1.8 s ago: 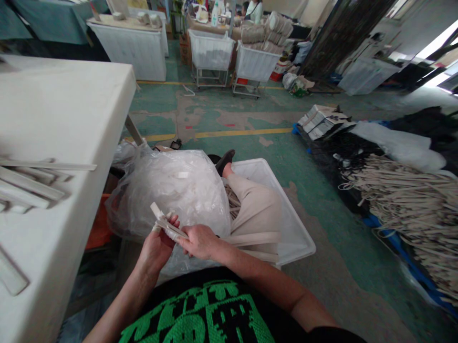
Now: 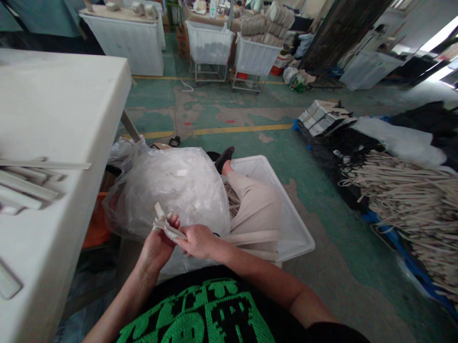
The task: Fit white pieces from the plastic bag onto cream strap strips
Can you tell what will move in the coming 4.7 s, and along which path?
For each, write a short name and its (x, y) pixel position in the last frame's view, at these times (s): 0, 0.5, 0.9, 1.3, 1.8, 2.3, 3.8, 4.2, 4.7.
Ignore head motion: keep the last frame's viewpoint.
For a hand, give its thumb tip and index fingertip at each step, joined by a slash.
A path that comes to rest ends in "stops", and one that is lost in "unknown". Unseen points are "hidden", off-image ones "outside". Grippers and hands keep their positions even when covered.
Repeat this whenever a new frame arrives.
left hand: (164, 222)/(170, 217) (165, 222)/(170, 217) (165, 222)/(170, 218) (164, 222)/(171, 218) (165, 221)/(171, 216) (158, 216)/(163, 212) (167, 222)/(178, 220) (147, 210)/(150, 208) (160, 214)/(161, 211)

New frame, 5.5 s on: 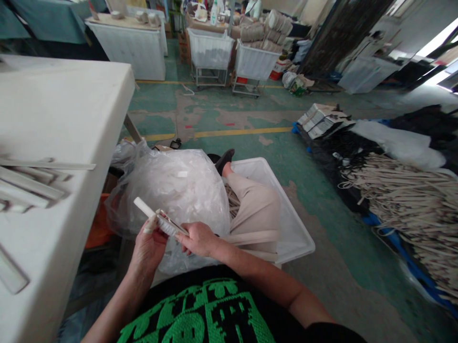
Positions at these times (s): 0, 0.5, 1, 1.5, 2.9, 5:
bunch of cream straps: (179, 230) (179, 230) (178, 234) (178, 234) (179, 237) (261, 194)
white plastic sleeve: (166, 225) (166, 225) (164, 227) (165, 226) (144, 224) hidden
left hand: (157, 215)/(159, 214) (155, 217)/(160, 214) (161, 224)/(166, 218) (163, 222)/(170, 217) (117, 211)/(117, 207) (180, 239)/(177, 239)
right hand: (175, 236)/(177, 242) (173, 235)/(176, 241) (172, 240)/(178, 242) (173, 238)/(177, 239) (180, 246)/(188, 250) (255, 193)/(253, 199)

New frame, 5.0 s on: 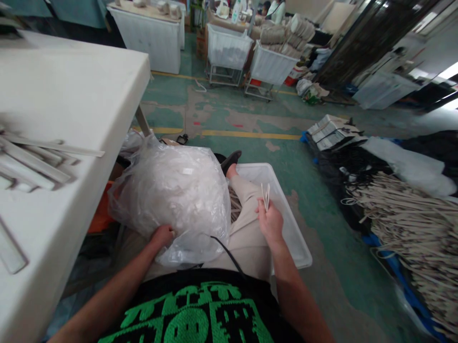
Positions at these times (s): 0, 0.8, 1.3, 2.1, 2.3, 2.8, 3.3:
bunch of cream straps: (266, 201) (202, 220) (172, 189) (165, 177) (169, 173) (168, 189) (184, 214)
white plastic sleeve: hidden (183, 238) (165, 224) (153, 213) (152, 212) (150, 218) (144, 216)
left hand: (178, 235)/(175, 235) (179, 236)/(179, 242) (179, 248)/(177, 241) (160, 233)/(169, 232) (155, 229)/(161, 236) (162, 220)/(162, 228) (151, 214)/(154, 216)
right hand: (260, 200)/(258, 205) (194, 218)/(195, 236) (151, 209)/(161, 207) (149, 189)/(156, 191) (152, 186)/(160, 189) (161, 189)/(166, 200) (178, 222)/(182, 234)

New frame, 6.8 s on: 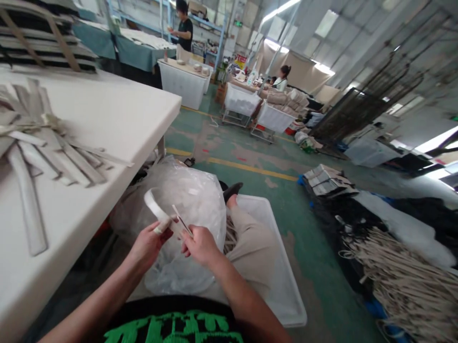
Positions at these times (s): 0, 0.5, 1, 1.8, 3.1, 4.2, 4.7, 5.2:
bunch of cream straps: (182, 229) (186, 220) (195, 216) (205, 225) (184, 239) (184, 234) (187, 235) (199, 219)
white plastic sleeve: (152, 202) (157, 186) (164, 181) hidden (158, 215) (156, 212) (168, 220) (177, 245)
left hand: (172, 222)/(174, 221) (174, 200)/(179, 197) (181, 194)/(188, 193) (198, 251)/(205, 262) (167, 218)/(175, 220) (165, 215)/(172, 217) (168, 217)/(177, 220) (181, 226)/(188, 234)
right hand: (181, 234)/(180, 243) (182, 222)/(180, 230) (194, 216)/(193, 228) (195, 207)/(190, 216) (180, 238)/(183, 250) (182, 237)/(184, 249) (182, 238)/(185, 249) (194, 210)/(184, 212)

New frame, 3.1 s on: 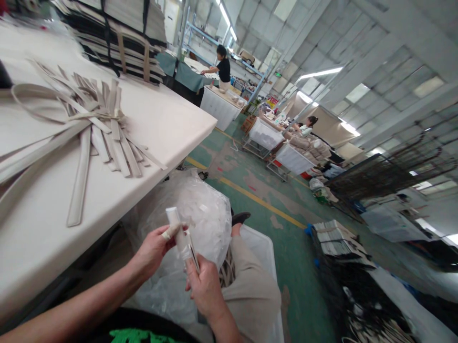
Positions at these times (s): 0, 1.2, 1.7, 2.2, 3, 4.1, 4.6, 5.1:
bunch of cream straps: (192, 257) (192, 252) (194, 253) (211, 242) (193, 234) (206, 227) (240, 209) (261, 261)
white plastic sleeve: (176, 224) (174, 220) (182, 232) (185, 262) (184, 217) hidden hidden hidden
left hand: (184, 230)/(188, 234) (182, 226)/(185, 229) (185, 230)/(189, 234) (195, 243)/(197, 254) (192, 217)/(193, 220) (206, 247)/(204, 242) (222, 283)/(218, 282) (179, 249)/(176, 242)
right hand: (188, 255)/(184, 269) (189, 254)/(185, 268) (188, 255)/(185, 268) (209, 230)/(196, 227) unknown

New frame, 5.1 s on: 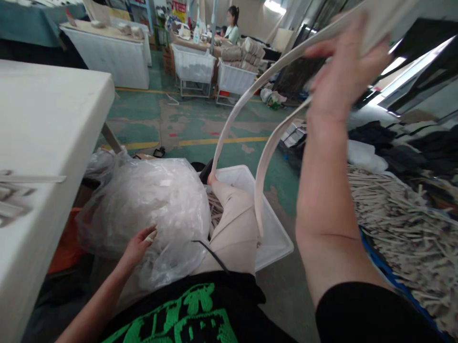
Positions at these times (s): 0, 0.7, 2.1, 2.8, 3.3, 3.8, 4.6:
bunch of cream straps: (225, 192) (264, 207) (164, 205) (173, 201) (169, 238) (170, 235) (167, 239)
white plastic sleeve: hidden (159, 215) (153, 251) (148, 216) (145, 221) (147, 224) (128, 222)
left hand: (158, 232)/(158, 227) (160, 218)/(158, 214) unknown

